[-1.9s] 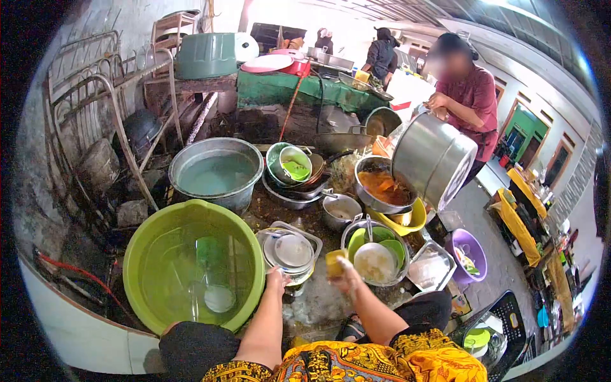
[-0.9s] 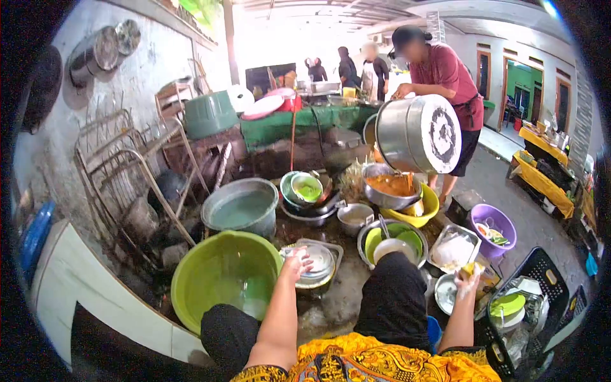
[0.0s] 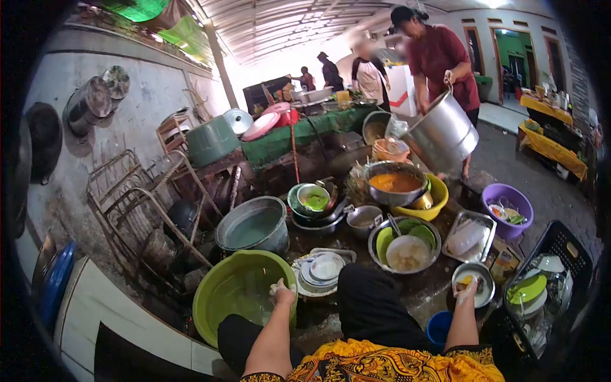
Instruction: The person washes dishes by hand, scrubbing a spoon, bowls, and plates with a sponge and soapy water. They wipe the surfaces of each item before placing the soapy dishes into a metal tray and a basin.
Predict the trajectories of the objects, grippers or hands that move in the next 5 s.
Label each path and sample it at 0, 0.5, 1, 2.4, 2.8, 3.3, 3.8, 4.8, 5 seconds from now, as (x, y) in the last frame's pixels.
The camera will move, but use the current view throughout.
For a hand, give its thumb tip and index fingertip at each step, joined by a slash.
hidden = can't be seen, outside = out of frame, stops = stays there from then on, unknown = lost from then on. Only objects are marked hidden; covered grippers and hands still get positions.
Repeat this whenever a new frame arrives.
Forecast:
yellow sponge: (465, 282) (467, 295) (462, 285) (465, 288) (465, 288) (462, 290) (416, 272) (412, 252) (423, 245)
plain white bowl: (408, 254) (408, 254) (408, 254) (408, 254) (408, 254) (408, 254) (408, 254) (412, 281) (411, 283)
wide steel washing basin: (404, 245) (404, 245) (404, 245) (410, 266) stops
left hand: (294, 287)/(282, 279) (300, 296)/(288, 290) (301, 294)/(290, 288) (299, 294)/(290, 288) (300, 294)/(288, 287) (301, 293)/(290, 286) (330, 253)/(325, 245) (388, 262)/(386, 265) (394, 259)/(392, 264)
right hand: (475, 275)/(470, 276) (474, 289)/(473, 291) (456, 284)/(465, 286) (417, 299)/(416, 296) (449, 291)/(450, 290) (461, 298)/(464, 295) (411, 283)/(414, 273) (409, 264)/(414, 252) (419, 256)/(423, 251)

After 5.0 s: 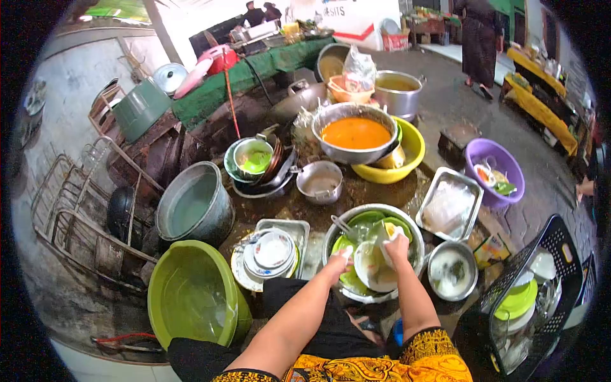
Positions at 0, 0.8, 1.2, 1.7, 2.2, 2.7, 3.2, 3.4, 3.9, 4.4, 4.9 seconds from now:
yellow sponge: (392, 231) (396, 266) (394, 264) (376, 254) (355, 255) (319, 235) (248, 261) (248, 286) (268, 290) (274, 300) (301, 248)
plain white bowl: (377, 265) (383, 259) (380, 260) (390, 249) (369, 244) (338, 221) (265, 239) (242, 264) (270, 268) (276, 276) (275, 270)
left hand: (352, 249)/(351, 253) (345, 247)/(347, 251) (360, 252)/(360, 255) (373, 252)/(370, 248) (351, 239)/(353, 237) (309, 220)/(312, 215) (237, 249)/(243, 242) (220, 269)/(227, 260) (247, 276)/(256, 269) (256, 280)/(264, 275) (260, 279)/(260, 272)
right hand: (386, 242)/(392, 234) (391, 269)/(402, 264) (389, 271)/(402, 263) (372, 265)/(380, 254) (355, 260)/(356, 247) (323, 240)/(322, 227) (266, 260)/(270, 250) (271, 280)/(272, 274) (287, 289)/(291, 285) (293, 299)/(293, 289) (305, 242)/(304, 239)

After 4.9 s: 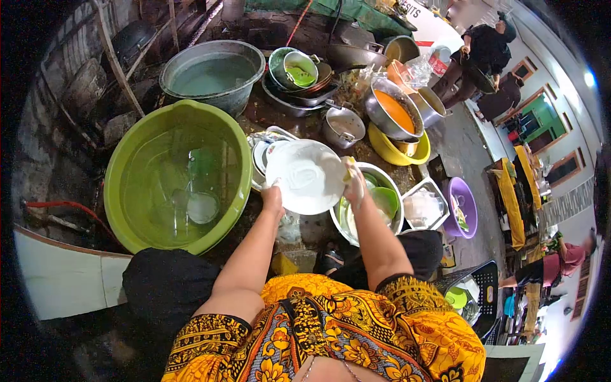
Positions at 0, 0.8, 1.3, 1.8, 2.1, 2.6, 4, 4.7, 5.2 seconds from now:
yellow sponge: (349, 169) (330, 176) (316, 180) (315, 174) (304, 210) (297, 212) (350, 216) (393, 205) (391, 205)
plain white bowl: (306, 177) (338, 176) (333, 191) (335, 200) (316, 187) (309, 188) (258, 226) stops
white bowl with red flower print: (361, 216) (361, 216) (361, 216) (361, 216) (361, 216) (361, 216) (368, 218) (376, 222) (373, 217)
left hand: (282, 179)/(279, 173) (307, 187)/(306, 179) (292, 179)/(300, 181) (288, 182)/(302, 185) (282, 183)/(291, 184) (277, 183)/(286, 183) (242, 241)/(242, 238) (229, 237)/(223, 238) (284, 206)/(281, 199)
right hand: (347, 166)/(341, 163) (348, 177)/(335, 172) (314, 190)/(321, 176) (311, 191)/(314, 190) (316, 216)/(319, 214) (309, 220)/(313, 216) (347, 220)/(355, 211) (382, 202)/(388, 207) (380, 202)/(387, 207)

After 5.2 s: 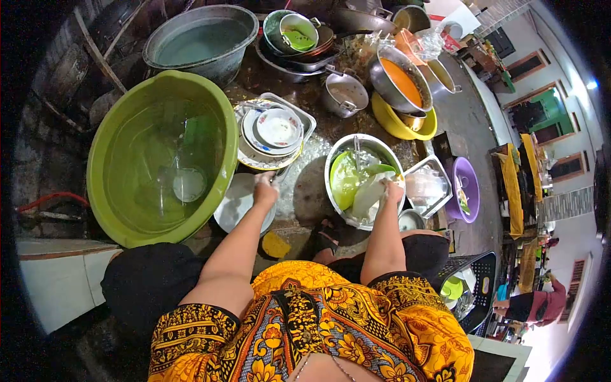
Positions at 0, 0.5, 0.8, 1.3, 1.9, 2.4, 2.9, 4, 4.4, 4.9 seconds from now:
yellow sponge: (393, 183) (292, 186) (284, 190) (287, 189) (323, 167) (311, 149) hidden (354, 174) (353, 176) (303, 201)
white bowl with red flower print: (372, 195) (313, 182) (293, 172) (282, 169) (291, 169) (310, 183) (310, 168) (308, 165) (311, 163) (293, 158)
left hand: (276, 182)/(272, 173) (297, 166)/(305, 168) (270, 168)/(273, 163) (254, 159)/(267, 161) (267, 163)/(273, 161) (287, 175)/(289, 159) (286, 174)/(284, 162) (280, 159)/(283, 148) (282, 164)/(285, 156) (276, 174)/(273, 162)
right hand: (382, 179)/(388, 185) (299, 191)/(299, 178) (293, 199)/(292, 177) (299, 192)/(291, 174) (320, 175)/(322, 158) (305, 161)/(307, 140) (346, 167)/(331, 163) (340, 177)/(339, 171) (339, 179)/(337, 170) (306, 189)/(295, 185)

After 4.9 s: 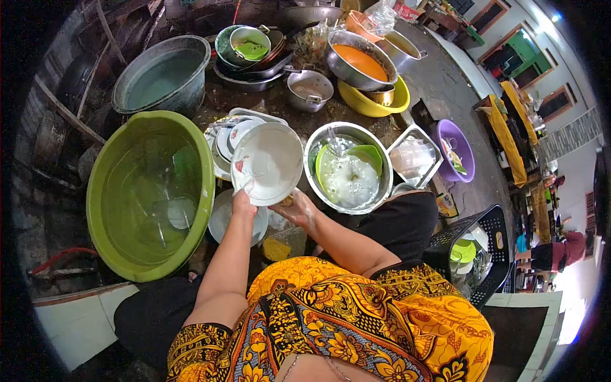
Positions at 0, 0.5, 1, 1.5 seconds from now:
yellow sponge: (285, 201) (324, 171) (337, 163) (346, 144)
white bowl with red flower print: (267, 163) (253, 224) (238, 227) (239, 218)
lime green plate: (324, 167) (325, 157) (333, 156) (332, 152)
left hand: (255, 182)/(251, 171) (233, 227)/(232, 220) (222, 242)/(219, 240) (242, 202)/(241, 203)
right hand: (285, 189)/(275, 188) (316, 179)/(329, 174) (332, 169)/(341, 169) (336, 151)/(344, 143)

